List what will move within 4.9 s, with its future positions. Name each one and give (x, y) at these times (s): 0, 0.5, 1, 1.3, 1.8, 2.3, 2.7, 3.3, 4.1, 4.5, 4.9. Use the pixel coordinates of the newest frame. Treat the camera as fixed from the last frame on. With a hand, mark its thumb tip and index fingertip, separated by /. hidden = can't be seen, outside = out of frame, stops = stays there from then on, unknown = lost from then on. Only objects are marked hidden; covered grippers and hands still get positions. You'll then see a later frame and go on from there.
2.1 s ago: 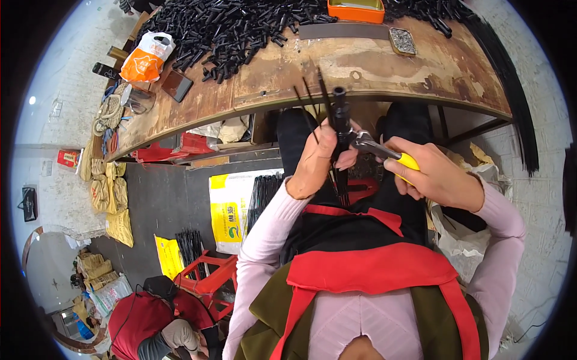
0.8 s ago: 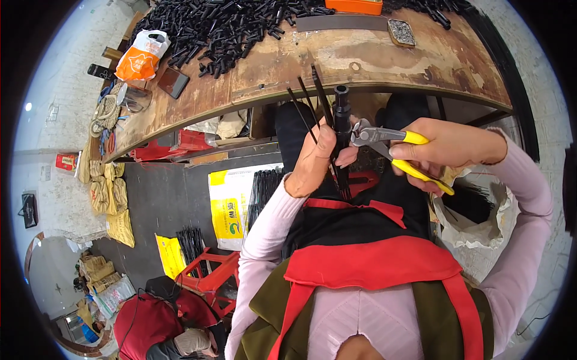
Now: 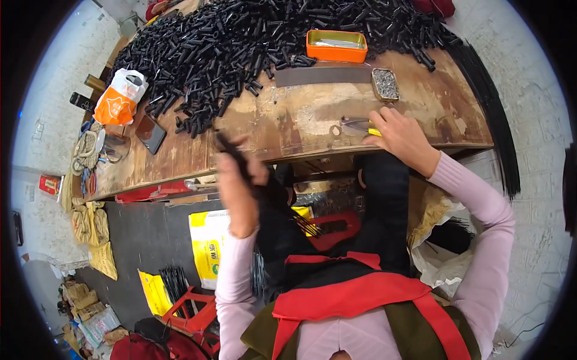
yellow-handled pliers: (370, 129) (381, 121) stops
bundle of black umbrella ribs with runner: (269, 187) (370, 198) (354, 223) (348, 229) (340, 241) (348, 236) (347, 183) (353, 188) (367, 242) (374, 241) (396, 234)
black plastic tube cap: hidden hidden hidden hidden hidden hidden hidden hidden (400, 205) (400, 205) (430, 203)
left hand: (215, 155)/(246, 139) (231, 186)/(259, 170) (343, 201)/(354, 191) (347, 214)/(346, 197) (343, 230)/(340, 219) (345, 232)/(346, 223) (350, 180)/(346, 175) (362, 178)/(349, 176) (390, 223)/(393, 207) (394, 224)/(396, 209) (411, 213)/(415, 202)
right hand: (370, 145)/(375, 126) (434, 214)/(440, 187) (360, 230)/(355, 205) (354, 213)/(352, 198) (348, 234)/(359, 220) (360, 225)/(371, 214) (388, 74)/(384, 70) (387, 95)/(380, 87) (412, 206)/(408, 198) (409, 213)/(411, 206) (428, 214)/(440, 206)

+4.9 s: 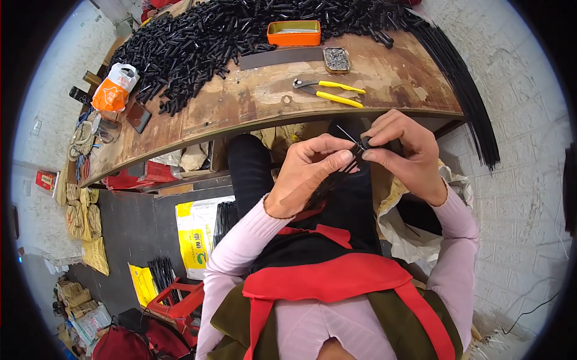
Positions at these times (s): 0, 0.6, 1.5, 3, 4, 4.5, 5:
yellow-handled pliers: (325, 90) (325, 90) (325, 90) (329, 119) (326, 197) (322, 182) (322, 163)
bundle of black umbrella ribs with runner: (334, 178) (372, 154) (271, 165) (261, 159) (265, 204) (262, 200) (266, 190)
black plastic tube cap: (364, 144) (388, 135) (248, 114) (255, 132) (261, 188) (258, 176) (259, 165)
left hand: (345, 154)/(352, 148) (372, 155)/(372, 141) (260, 128)/(245, 107) (269, 135)/(267, 137) (284, 203)/(291, 169) (281, 192)/(291, 161) (280, 180)/(291, 150)
right hand: (367, 158)/(374, 145) (385, 152)/(393, 137) (271, 157)/(273, 155) (322, 128)/(311, 124) (328, 221)/(322, 185) (337, 200)/(325, 165) (339, 183)/(326, 148)

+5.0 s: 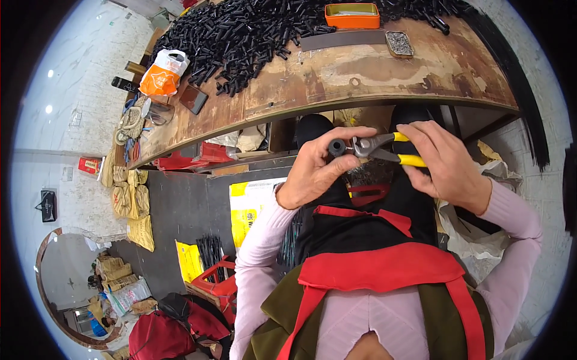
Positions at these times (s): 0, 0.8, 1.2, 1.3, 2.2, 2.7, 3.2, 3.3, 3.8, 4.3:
yellow-handled pliers: (398, 148) (399, 157) (387, 143) (386, 143) (381, 144) (393, 100) (396, 41) (400, 34) (419, 33) (409, 44)
bundle of black umbrella ribs with runner: (343, 173) (345, 166) (343, 162) (344, 162) (342, 157) (326, 139) (341, 123) (344, 125) (356, 148) (353, 160)
black plastic tube cap: (337, 147) (338, 138) (335, 133) (336, 133) (340, 134) (314, 110) (336, 101) (343, 102) (358, 127) (355, 137)
left hand: (362, 163)/(367, 134) (363, 154)/(370, 133) (356, 140)/(354, 129) (356, 140)/(354, 130) (360, 146)/(359, 138) (319, 114)/(332, 94) (338, 101)/(351, 109) (344, 102)/(357, 110) (359, 129)/(372, 134) (357, 141)/(369, 143)
right hand: (412, 170)/(403, 134) (411, 178)/(399, 152) (389, 156)/(385, 146) (393, 155)/(386, 143) (397, 155)/(386, 141) (397, 114)/(394, 99) (407, 51)/(403, 45) (406, 46)/(405, 40) (408, 35)/(407, 37) (397, 51)/(394, 47)

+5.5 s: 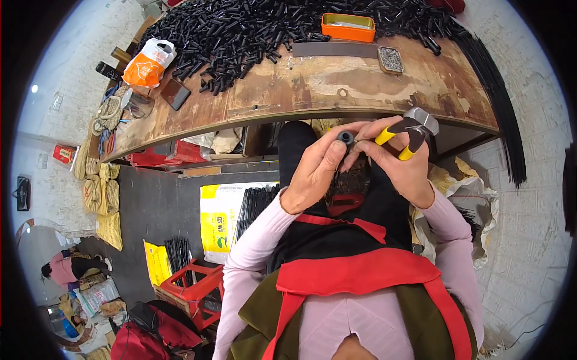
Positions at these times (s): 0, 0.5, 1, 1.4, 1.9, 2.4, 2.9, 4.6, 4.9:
yellow-handled pliers: (400, 142) (376, 118) (385, 157) (385, 161) (379, 170) (398, 161) (451, 82) (449, 94) (451, 99)
bundle of black umbrella ribs with runner: (339, 173) (329, 171) (330, 165) (328, 168) (324, 170) (338, 169) (180, 189) hidden hidden
black plastic tube cap: (345, 139) (335, 131) (339, 126) (335, 131) (328, 138) (345, 140) hidden hidden hidden
left hand: (340, 141)/(361, 130) (330, 131)/(353, 117) (333, 126)/(351, 137) (327, 132)/(348, 142) (324, 139)/(344, 143) (345, 144)/(359, 149) (132, 106)/(147, 100) (395, 198)/(396, 189) (391, 205)/(400, 193)
right hand: (363, 149)/(367, 133) (358, 134)/(363, 120) (378, 162)/(369, 152) (382, 165)/(376, 164) (371, 173)/(374, 188) (390, 173)/(382, 164) (454, 89)/(458, 80) (393, 44)/(385, 37) (460, 101)/(458, 95)

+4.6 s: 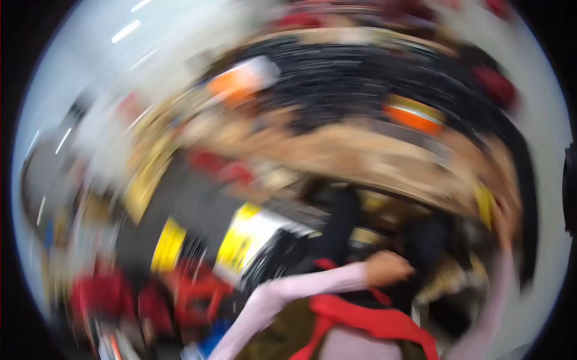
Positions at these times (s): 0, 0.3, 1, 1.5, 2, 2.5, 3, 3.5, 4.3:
bundle of black umbrella ribs: hidden hidden (532, 203) (548, 179) (478, 117) (384, 127) (407, 172) (411, 185) (401, 171)
left hand: (411, 282)/(415, 274) (405, 285)/(416, 279) (403, 281)/(414, 274) (393, 281)/(402, 273) (458, 167)/(461, 167) (375, 167)/(387, 177) (396, 176)/(415, 185) (407, 171)/(424, 184) (383, 158)/(389, 154)
right hand: (455, 150)/(453, 142) (498, 213)/(498, 207) (529, 209)/(531, 211) (543, 162)/(547, 175) (484, 80)/(476, 96) (421, 39)/(406, 54) (423, 96)/(403, 99) (419, 131)/(400, 126) (386, 191)/(381, 185)

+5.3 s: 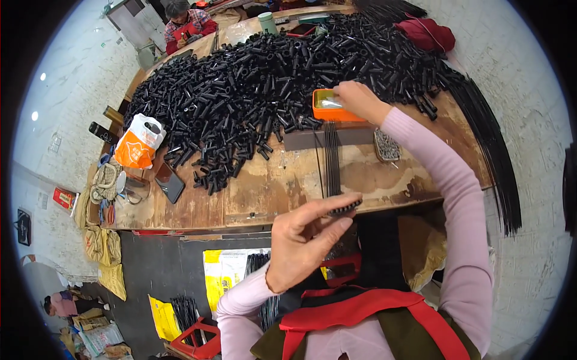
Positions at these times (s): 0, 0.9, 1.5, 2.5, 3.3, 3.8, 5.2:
bundle of black umbrella ribs: (334, 180) (326, 198) (331, 197) (325, 211) (325, 210) (323, 213) (332, 186)
thin silver wire: hidden hidden hidden (346, 182) (349, 181) (347, 190) (347, 246)
left hand: (345, 224)/(351, 197) (333, 191)/(336, 169) (336, 194)/(337, 169) (326, 191)/(331, 174) (325, 194)/(330, 176) (326, 200)/(333, 180) (323, 213)/(351, 186)
right hand: (339, 100)/(338, 99) (358, 135)/(355, 125) (341, 87)/(341, 85) (374, 194)/(344, 183) (394, 181)/(377, 168) (390, 195)/(374, 182) (347, 101)/(347, 98)

